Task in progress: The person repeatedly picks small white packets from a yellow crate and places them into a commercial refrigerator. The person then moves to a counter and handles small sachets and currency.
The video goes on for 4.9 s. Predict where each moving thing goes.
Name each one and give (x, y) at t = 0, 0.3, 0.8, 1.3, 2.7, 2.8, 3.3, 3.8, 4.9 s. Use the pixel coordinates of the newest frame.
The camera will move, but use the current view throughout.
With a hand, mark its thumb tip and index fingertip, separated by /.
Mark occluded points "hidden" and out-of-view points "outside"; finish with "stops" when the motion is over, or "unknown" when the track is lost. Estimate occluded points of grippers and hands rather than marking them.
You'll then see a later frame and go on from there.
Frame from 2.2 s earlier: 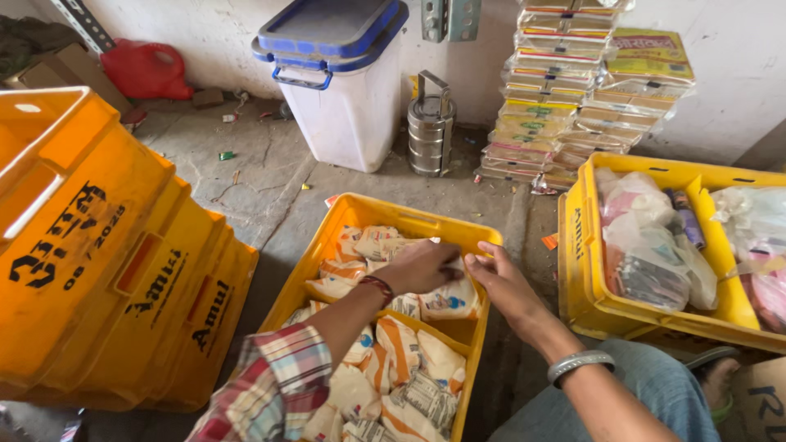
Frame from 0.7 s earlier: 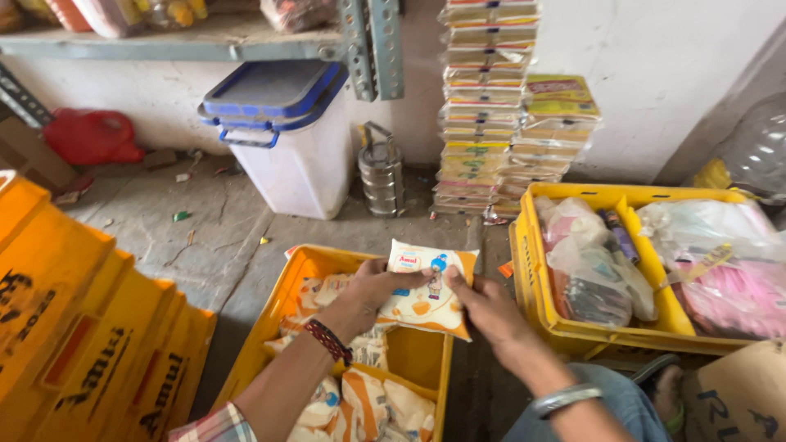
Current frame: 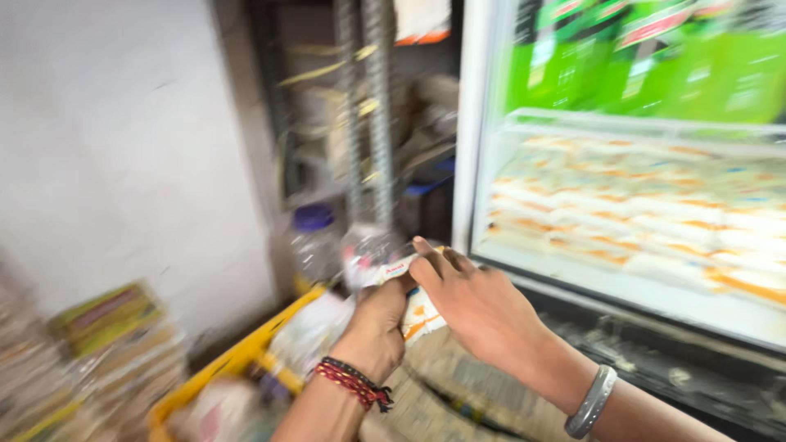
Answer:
white and orange Amul milk packet: (415, 298) (578, 200) (580, 135) (541, 128) (542, 150) stops
left hand: (416, 270)/(417, 260) (533, 185)/(543, 194) (539, 160)/(556, 175) (572, 200)/(556, 170) (510, 252)/(504, 216) (468, 294)/(459, 258) outside outside outside
right hand: (461, 305)/(424, 262) (601, 233)/(558, 171) (596, 166)/(572, 123) (538, 144)/(538, 129) (490, 193)/(499, 174) (450, 238)/(458, 211) outside outside outside

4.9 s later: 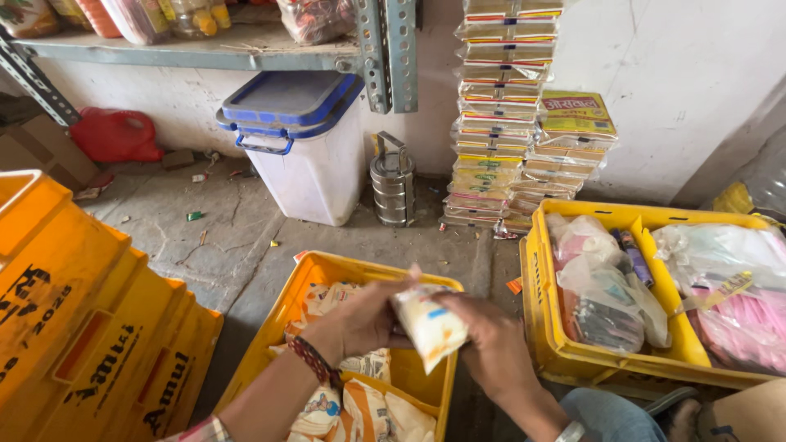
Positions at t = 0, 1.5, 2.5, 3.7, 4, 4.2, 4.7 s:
white and orange Amul milk packet: hidden hidden hidden hidden (331, 343) (351, 328) (402, 318)

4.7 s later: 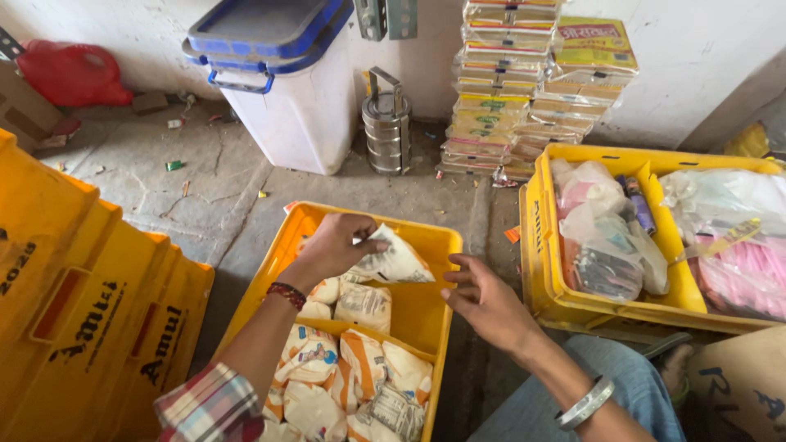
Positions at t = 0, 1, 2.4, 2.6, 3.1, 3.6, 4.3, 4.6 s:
white and orange Amul milk packet: (391, 257) (444, 279) (625, 232) outside hidden hidden hidden hidden
left hand: (385, 247)/(363, 242) (429, 257)/(425, 270) (586, 217)/(592, 215) (713, 226)/(719, 208) unknown
right hand: (443, 294)/(449, 260) (459, 287)/(459, 277) (606, 295)/(705, 217) outside unknown

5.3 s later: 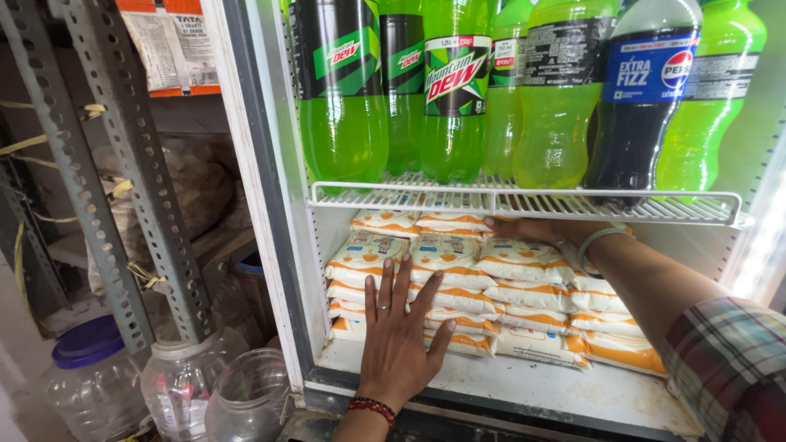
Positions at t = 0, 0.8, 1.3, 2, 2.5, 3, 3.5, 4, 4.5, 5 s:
white and orange Amul milk packet: hidden hidden hidden hidden hidden hidden outside outside outside (581, 215)
left hand: (453, 320)/(436, 271) (350, 422)/(316, 368) unknown
right hand: (488, 229)/(497, 219) (340, 416)/(340, 353) unknown

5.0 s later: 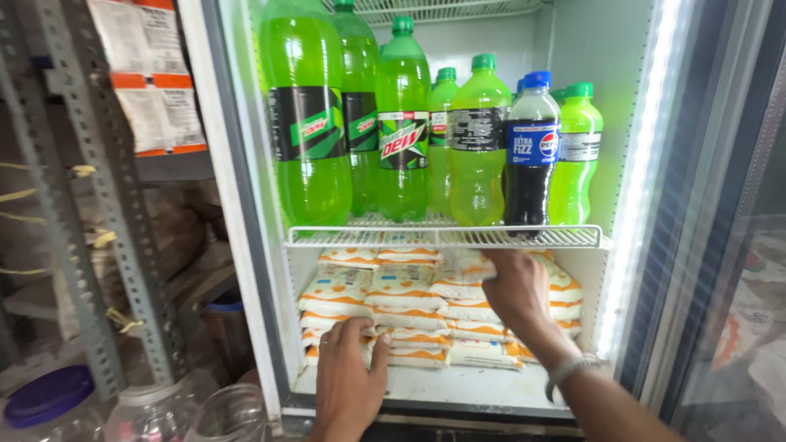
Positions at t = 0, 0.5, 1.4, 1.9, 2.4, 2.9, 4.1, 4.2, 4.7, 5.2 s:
white and orange Amul milk packet: (473, 264) (519, 269) (523, 268) hidden hidden hidden hidden hidden hidden hidden
left hand: (388, 340)/(369, 325) (400, 345)/(385, 305) (396, 359)/(380, 320) outside unknown
right hand: (498, 278)/(480, 250) (502, 254)/(501, 249) (499, 263)/(501, 254) outside unknown

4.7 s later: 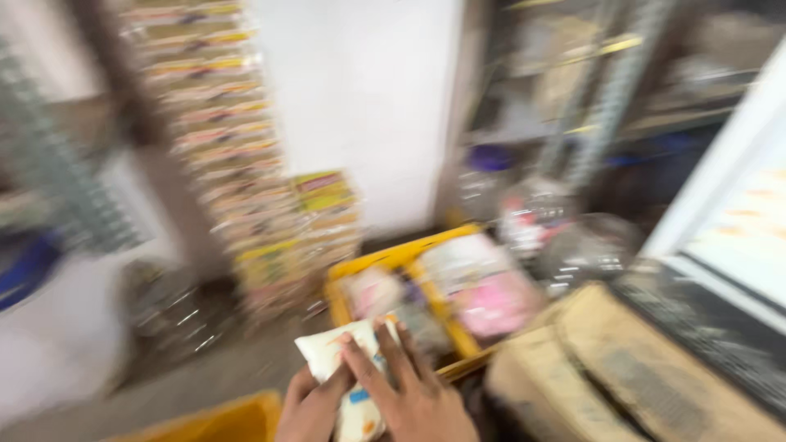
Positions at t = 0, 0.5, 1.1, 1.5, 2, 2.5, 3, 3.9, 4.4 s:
white and orange Amul milk packet: (352, 374) outside outside hidden hidden hidden hidden hidden hidden
white and orange Amul milk packet: outside outside outside outside outside outside outside outside (240, 408)
left hand: (353, 355)/(363, 341) (757, 200)/(745, 204) (773, 272)/(765, 223) (647, 284)/(651, 240) (245, 438)/(228, 441) outside outside/(165, 441) (284, 429)/(297, 415) (278, 410)/(270, 380)
right hand: (374, 392)/(354, 341) outside (781, 115)/outside (713, 209)/outside outside/(342, 394) outside outside (315, 415)/(316, 398) (335, 385)/(333, 394)

